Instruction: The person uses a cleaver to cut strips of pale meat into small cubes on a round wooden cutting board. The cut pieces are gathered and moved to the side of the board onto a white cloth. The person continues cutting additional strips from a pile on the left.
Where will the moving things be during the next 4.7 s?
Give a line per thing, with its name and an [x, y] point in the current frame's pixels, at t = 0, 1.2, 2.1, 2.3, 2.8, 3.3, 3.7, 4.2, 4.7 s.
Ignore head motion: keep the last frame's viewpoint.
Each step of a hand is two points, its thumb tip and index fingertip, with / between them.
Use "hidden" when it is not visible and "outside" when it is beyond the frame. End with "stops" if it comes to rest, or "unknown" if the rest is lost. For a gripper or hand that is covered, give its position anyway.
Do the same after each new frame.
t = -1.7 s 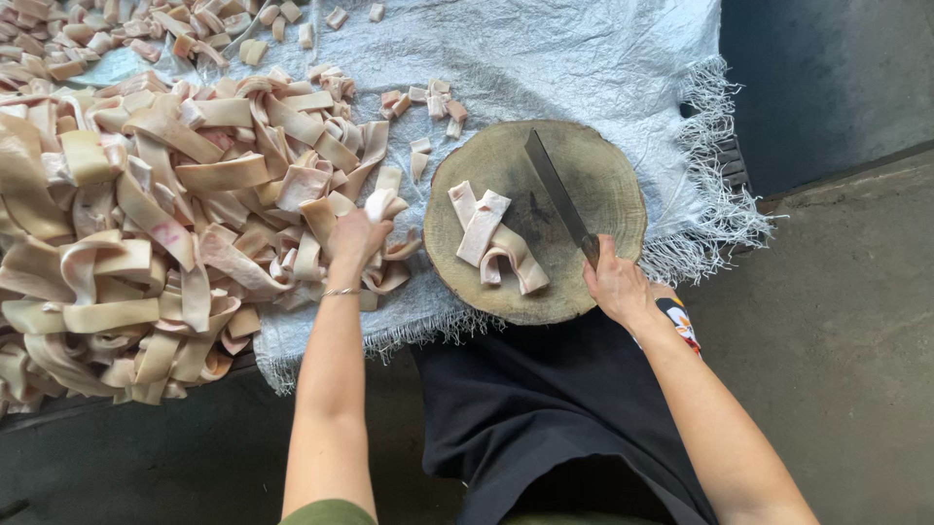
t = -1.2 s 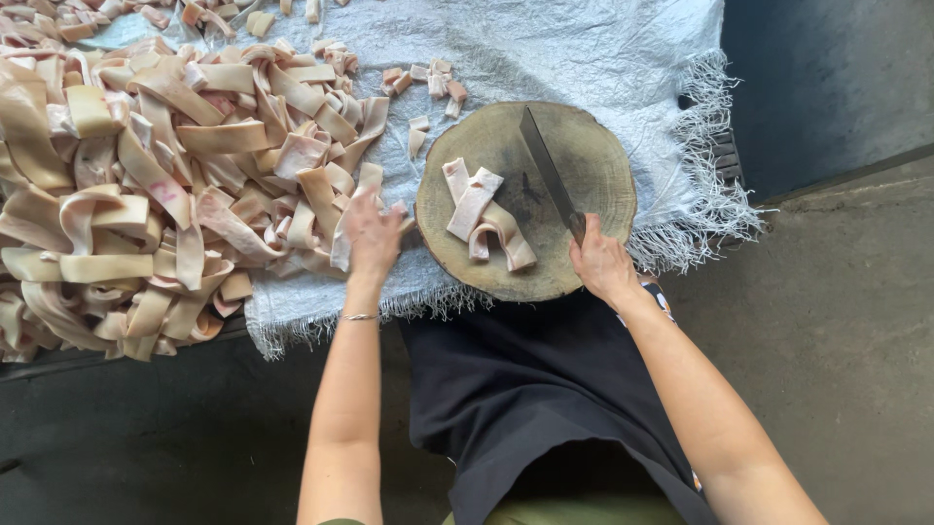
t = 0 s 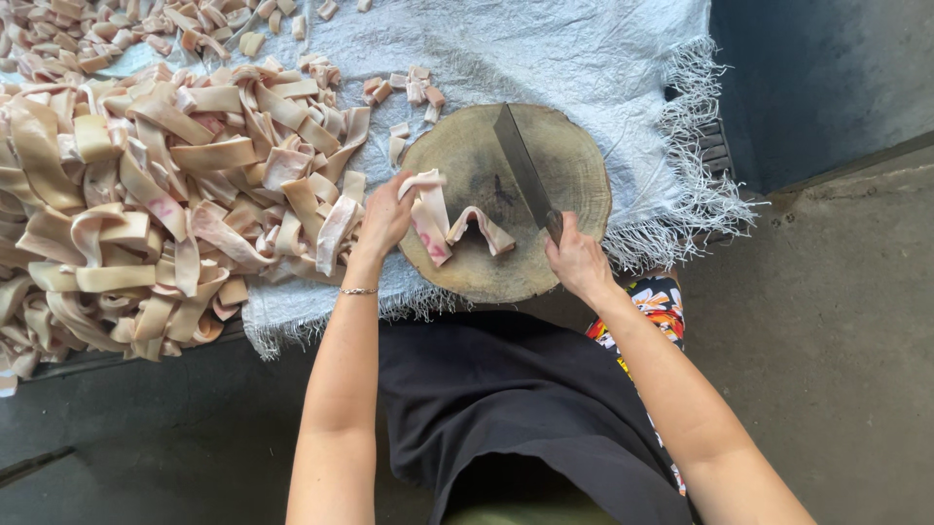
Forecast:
dark steel cleaver: [525, 169] [530, 191] [508, 171] [492, 156] [506, 179] [509, 208] [494, 170] [502, 169] [511, 205]
pale meat strip: [417, 182] [496, 200] [497, 200] [495, 204] [484, 201] [487, 205] [488, 201] [478, 202] [488, 197]
meat strip with pink stamp: [430, 236] [414, 227] stops
left hand: [417, 185]/[412, 168] [500, 219]/[485, 180] [502, 197]/[503, 186] [503, 206]/[500, 188] [491, 215]/[482, 191] [487, 198]/[489, 185] [488, 199]/[490, 185] [481, 218]/[476, 185] [486, 191]/[491, 180]
right hand: [548, 237]/[565, 215] [551, 258]/[566, 230] [538, 236]/[554, 213] [523, 217]/[538, 196] [537, 242]/[552, 215] [536, 277]/[554, 248] [523, 241]/[537, 216] [529, 232]/[543, 210] [539, 269]/[555, 239]

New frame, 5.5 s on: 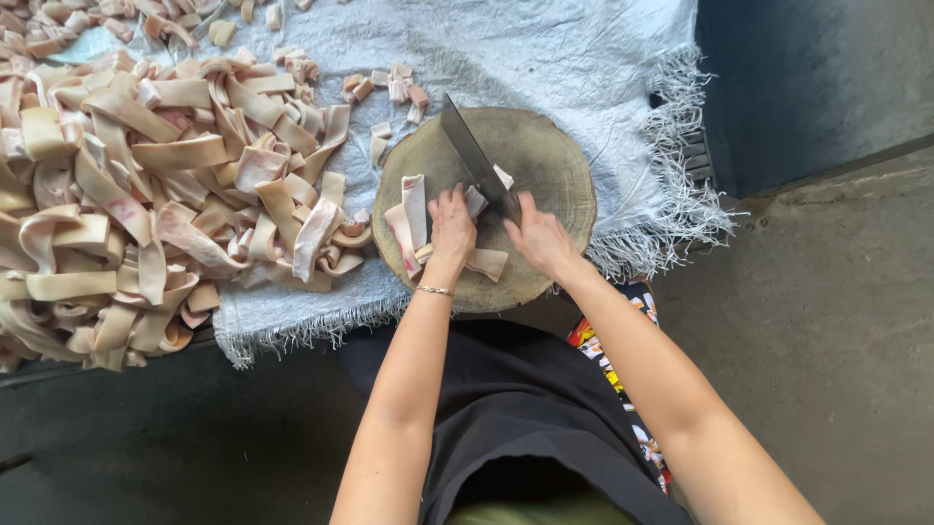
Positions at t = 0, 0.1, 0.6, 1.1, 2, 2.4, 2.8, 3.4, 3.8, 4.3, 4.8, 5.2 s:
dark steel cleaver: [476, 159] [490, 176] [496, 209] [470, 167] [486, 209] [469, 183] [446, 138] [458, 210] [518, 181] [523, 182] [511, 206] [488, 175]
long curled meat strip: [480, 261] [480, 261] [480, 261] [480, 261] [480, 261] [480, 261] [480, 261] [453, 269] [473, 204] [473, 206] [465, 213] [465, 216]
left hand: [464, 219]/[461, 183] [459, 219]/[457, 177] [464, 198]/[467, 181] [469, 214]/[470, 192] [457, 195]/[460, 188] [460, 209]/[467, 195] [471, 220]/[462, 198] [444, 267]/[446, 258] [467, 206]/[471, 209] [484, 214]/[470, 186] [484, 196]/[486, 186] [483, 203]/[491, 189]
right hand: [507, 223]/[520, 197] [521, 238]/[533, 213] [532, 273]/[546, 243] [505, 235]/[517, 206] [520, 271]/[533, 241] [506, 249]/[520, 217] [487, 204]/[498, 180] [496, 262]/[508, 232] [541, 245]/[556, 220] [547, 249]/[561, 224] [543, 270]/[557, 240] [523, 245]/[536, 214]

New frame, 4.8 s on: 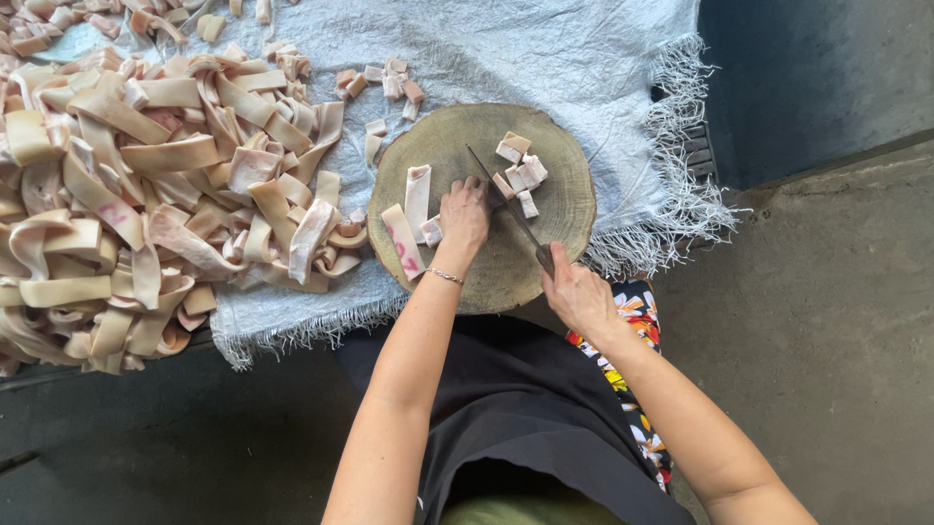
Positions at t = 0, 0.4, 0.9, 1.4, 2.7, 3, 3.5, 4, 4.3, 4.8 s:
dark steel cleaver: [509, 209] [487, 176] [494, 166] [491, 203] [488, 198] [469, 171] [478, 167] [489, 207] [474, 185] [478, 160]
left hand: [483, 197]/[485, 186] [482, 204]/[489, 189] [480, 214]/[472, 192] [470, 207]/[475, 196] [468, 201]/[472, 189] [469, 204]/[471, 194] [461, 215]/[458, 186] [462, 196]/[464, 185] [464, 200]/[467, 192] [465, 220]/[455, 185]
right hand: [542, 273]/[556, 243] [522, 247]/[535, 216] [529, 237]/[543, 209] [525, 269]/[539, 237] [521, 269]/[537, 235] [503, 239]/[518, 207] [515, 237]/[526, 204] [517, 266]/[534, 245] [507, 250]/[524, 226] [512, 221]/[523, 201]

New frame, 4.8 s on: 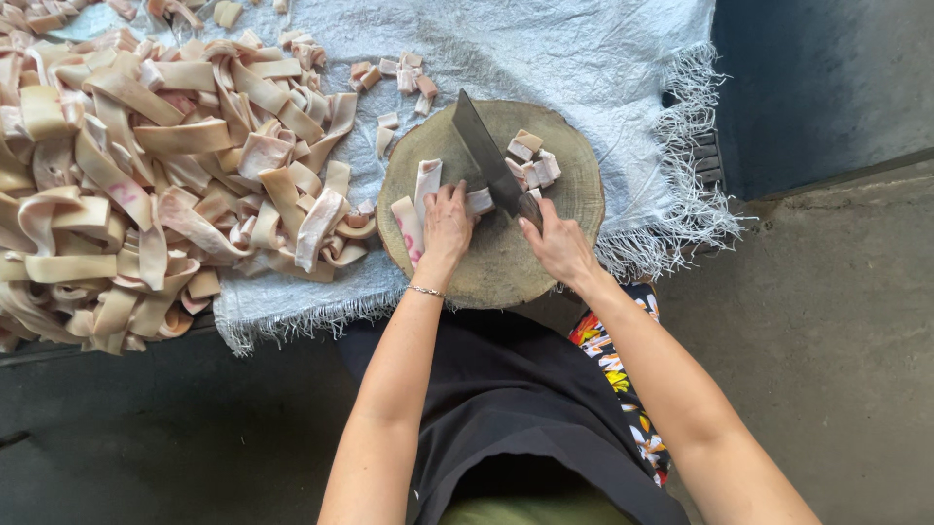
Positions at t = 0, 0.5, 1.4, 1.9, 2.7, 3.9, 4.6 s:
dark steel cleaver: [492, 159] [502, 209] [497, 172] [501, 215] [458, 143] [519, 194] [510, 202]
flat white meat strip: [428, 193] [428, 193] [428, 193] [428, 193] [428, 193] [473, 185] [474, 206]
left hand: [475, 219]/[467, 184] [474, 199]/[473, 187] [471, 222]/[461, 185] [473, 200]/[474, 195] [484, 220]/[474, 198] [458, 196]/[460, 179] [480, 214]/[477, 190]
right hand: [523, 220]/[535, 201] [534, 273]/[549, 248] [528, 235]/[540, 215] [532, 279]/[546, 253] [489, 204]/[506, 179] [546, 259]/[560, 238] [540, 267]/[553, 245]

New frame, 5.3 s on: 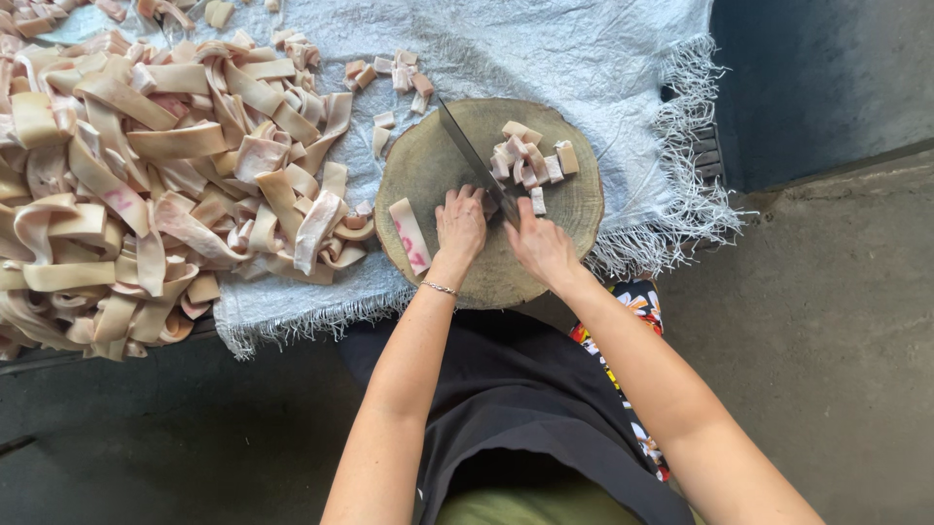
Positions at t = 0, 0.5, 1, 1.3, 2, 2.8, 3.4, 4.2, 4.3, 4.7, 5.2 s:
dark steel cleaver: [476, 162] [504, 185] [495, 216] [464, 174] [511, 193] [478, 180] [502, 204] [462, 168] [462, 151] [488, 198] [514, 205]
meat strip with pink stamp: [410, 236] [410, 236] [410, 236] [410, 236] [410, 236] [410, 236] [410, 236] [410, 236] [410, 236] [409, 238] [437, 204]
left hand: [483, 211]/[483, 193] [473, 220]/[472, 194] [468, 210]/[470, 198] [473, 215]/[472, 197] [460, 217]/[460, 198] [470, 210]/[481, 196] [469, 206]/[468, 199] [468, 210]/[475, 195] [469, 208]/[473, 199] [403, 198]/[402, 181] [448, 213]/[447, 198]
right hand: [507, 226]/[524, 202] [536, 252]/[547, 231] [530, 280]/[545, 249] [499, 236]/[514, 214] [542, 254]/[553, 231] [513, 246]/[529, 219] [535, 269]/[547, 245] [500, 228]/[514, 199] [499, 213]/[512, 188] [528, 262]/[538, 240] [546, 265]/[559, 243]

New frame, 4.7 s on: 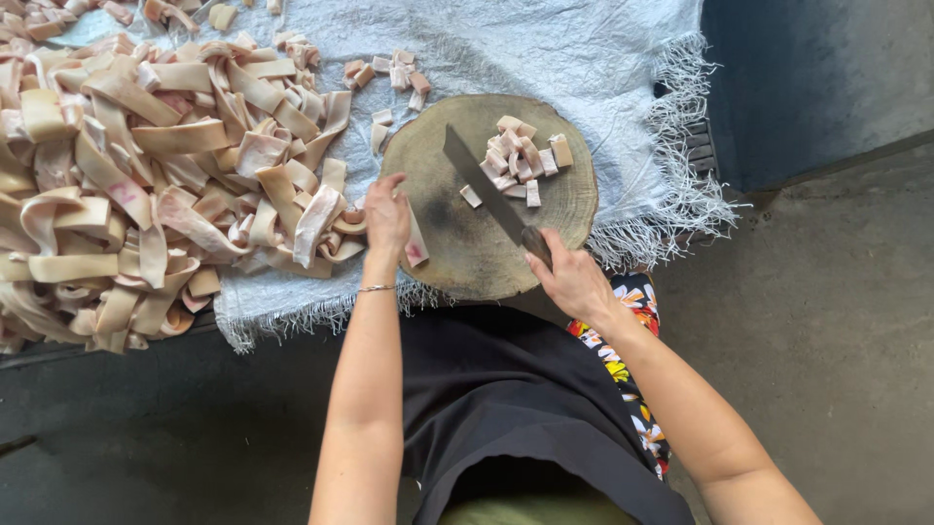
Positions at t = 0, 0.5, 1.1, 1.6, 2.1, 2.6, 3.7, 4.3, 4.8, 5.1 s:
dark steel cleaver: [489, 193] [515, 200] [519, 196] [506, 218] [474, 183] [496, 180] [464, 161] [492, 175] [499, 201] [498, 221]
meat strip with pink stamp: [410, 233] [438, 197] [463, 208] [471, 204] [473, 210] [458, 213] [468, 209] [482, 231] [476, 198] [467, 197]
left hand: [404, 194]/[402, 177] [449, 208]/[447, 193] [448, 216]/[450, 201] [472, 199]/[471, 192] [474, 210]/[476, 199] [455, 222]/[451, 195] [470, 204]/[474, 197] [476, 234]/[466, 222] [463, 200]/[462, 189] [458, 197]/[466, 186]
right hand: [529, 255]/[538, 233] [547, 258]/[560, 237] [550, 260]/[565, 238] [539, 281]/[554, 254] [508, 250]/[523, 222] [530, 239]/[543, 217] [499, 220]/[512, 194] [522, 235]/[537, 211] [534, 268]/[545, 243] [536, 284]/[550, 253]

